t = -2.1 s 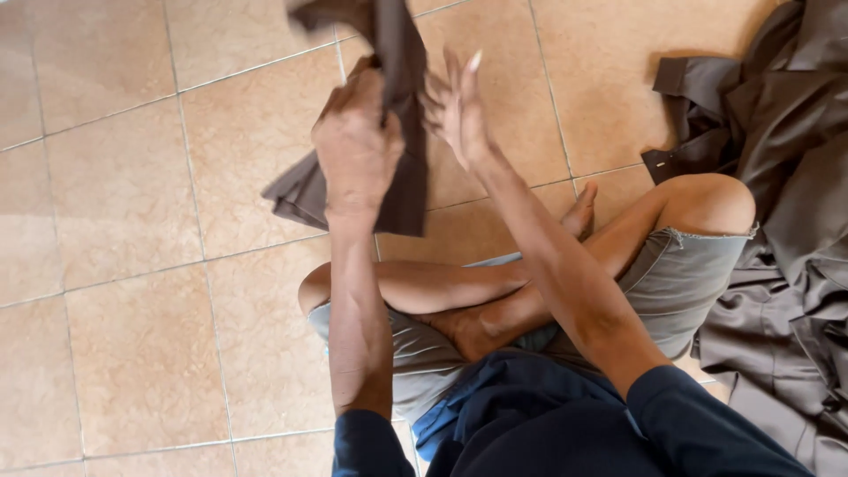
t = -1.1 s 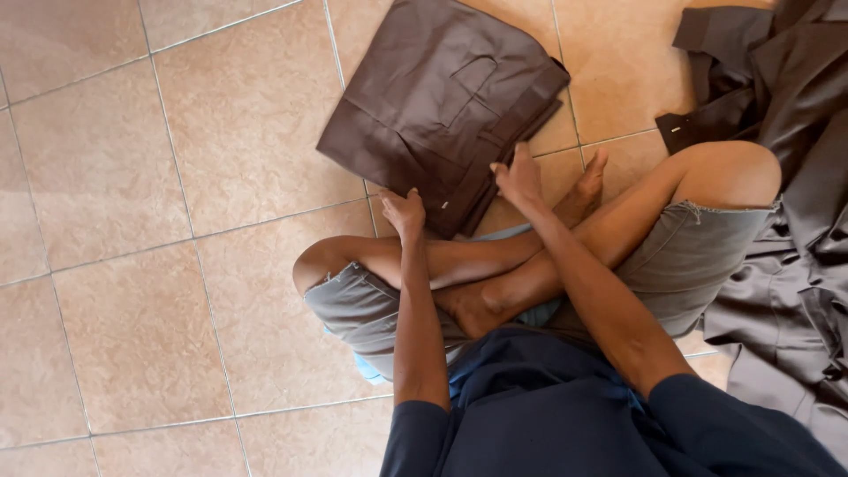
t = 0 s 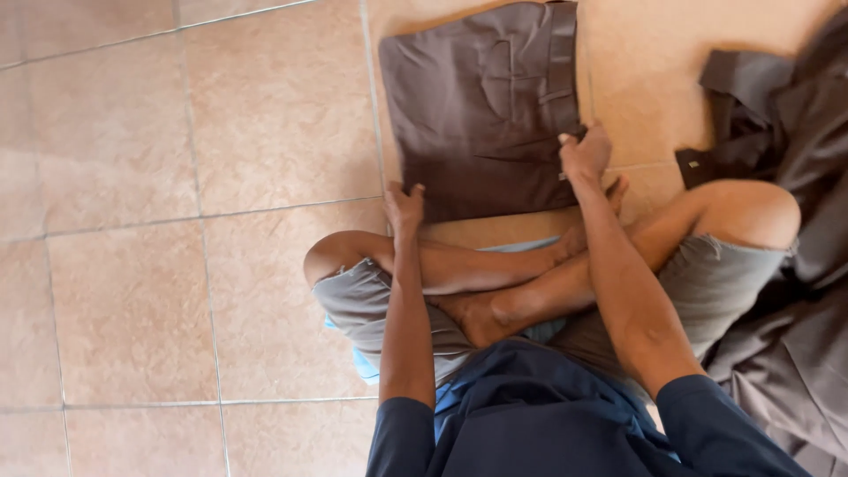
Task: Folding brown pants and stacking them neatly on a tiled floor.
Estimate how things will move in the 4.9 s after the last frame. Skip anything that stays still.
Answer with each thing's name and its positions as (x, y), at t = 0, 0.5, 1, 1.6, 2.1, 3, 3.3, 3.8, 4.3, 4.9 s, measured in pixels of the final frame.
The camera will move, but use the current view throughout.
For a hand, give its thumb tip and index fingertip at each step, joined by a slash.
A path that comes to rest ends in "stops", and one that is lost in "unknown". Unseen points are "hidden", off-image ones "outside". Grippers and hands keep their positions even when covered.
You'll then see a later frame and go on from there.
folded brown pants: (484, 117) (469, 129) (471, 126) (473, 132) (473, 129) (475, 142) (470, 138) (472, 123) (466, 127) (464, 132)
left hand: (420, 188)/(406, 187) (386, 129)/(357, 109) (401, 155)/(360, 138) (452, 202)/(422, 173) (434, 185)/(414, 169) (432, 210)/(410, 174) (442, 209)/(407, 174) (404, 119)/(373, 94) (402, 154)/(374, 144) (429, 187)/(393, 164)
right hand: (566, 135)/(587, 122) (464, 196)/(493, 158) (469, 192)/(496, 153) (566, 150)/(589, 125) (569, 144)/(581, 132) (563, 155)/(579, 147) (566, 140)/(576, 133) (546, 167)/(543, 126) (553, 138)/(581, 104) (520, 157)/(535, 124)

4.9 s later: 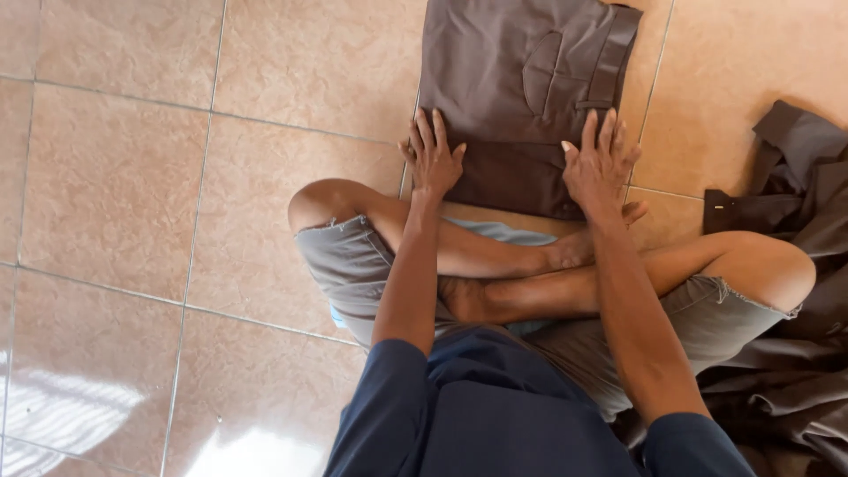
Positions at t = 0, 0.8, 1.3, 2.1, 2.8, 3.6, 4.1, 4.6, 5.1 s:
folded brown pants: (519, 99) (521, 101) (521, 99) (519, 99) (516, 101) (519, 106) (524, 109) (526, 110) (533, 114)
left hand: (464, 147)/(435, 112) (466, 145)/(434, 106) (467, 145)/(435, 105) (435, 130)/(409, 123) (435, 132)/(405, 124) (435, 135)/(417, 134) (437, 126)/(420, 127) (446, 123)/(425, 123) (449, 129)/(430, 109)
right hand: (568, 143)/(595, 113) (589, 139)/(619, 134) (596, 136)/(619, 133) (591, 136)/(632, 114) (585, 139)/(615, 137) (597, 134)/(618, 135) (597, 133)/(616, 138) (597, 122)/(623, 126) (609, 123)/(623, 113)

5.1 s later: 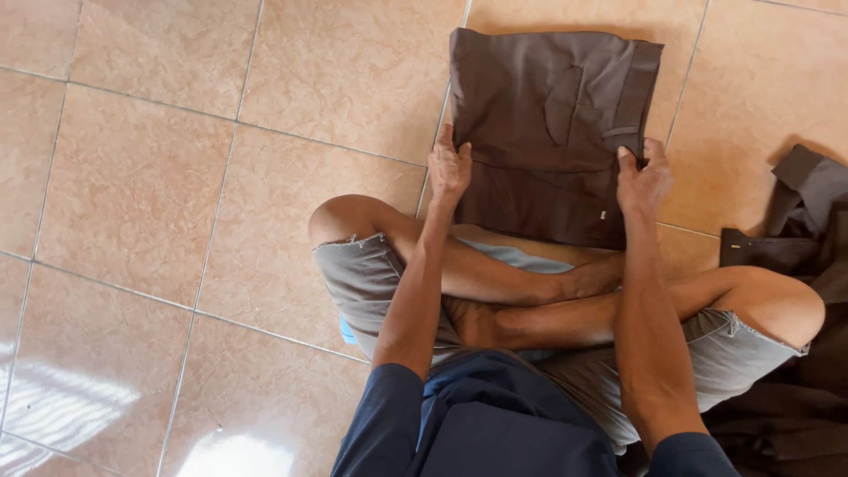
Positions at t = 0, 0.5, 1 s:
folded brown pants: (550, 136) (488, 131) (171, 171)
left hand: (467, 146)/(449, 126) (383, 168)/(368, 154) (97, 300)/(67, 300)
right hand: (624, 149)/(639, 141) (593, 98)/(598, 81) (268, 42)/(253, 17)

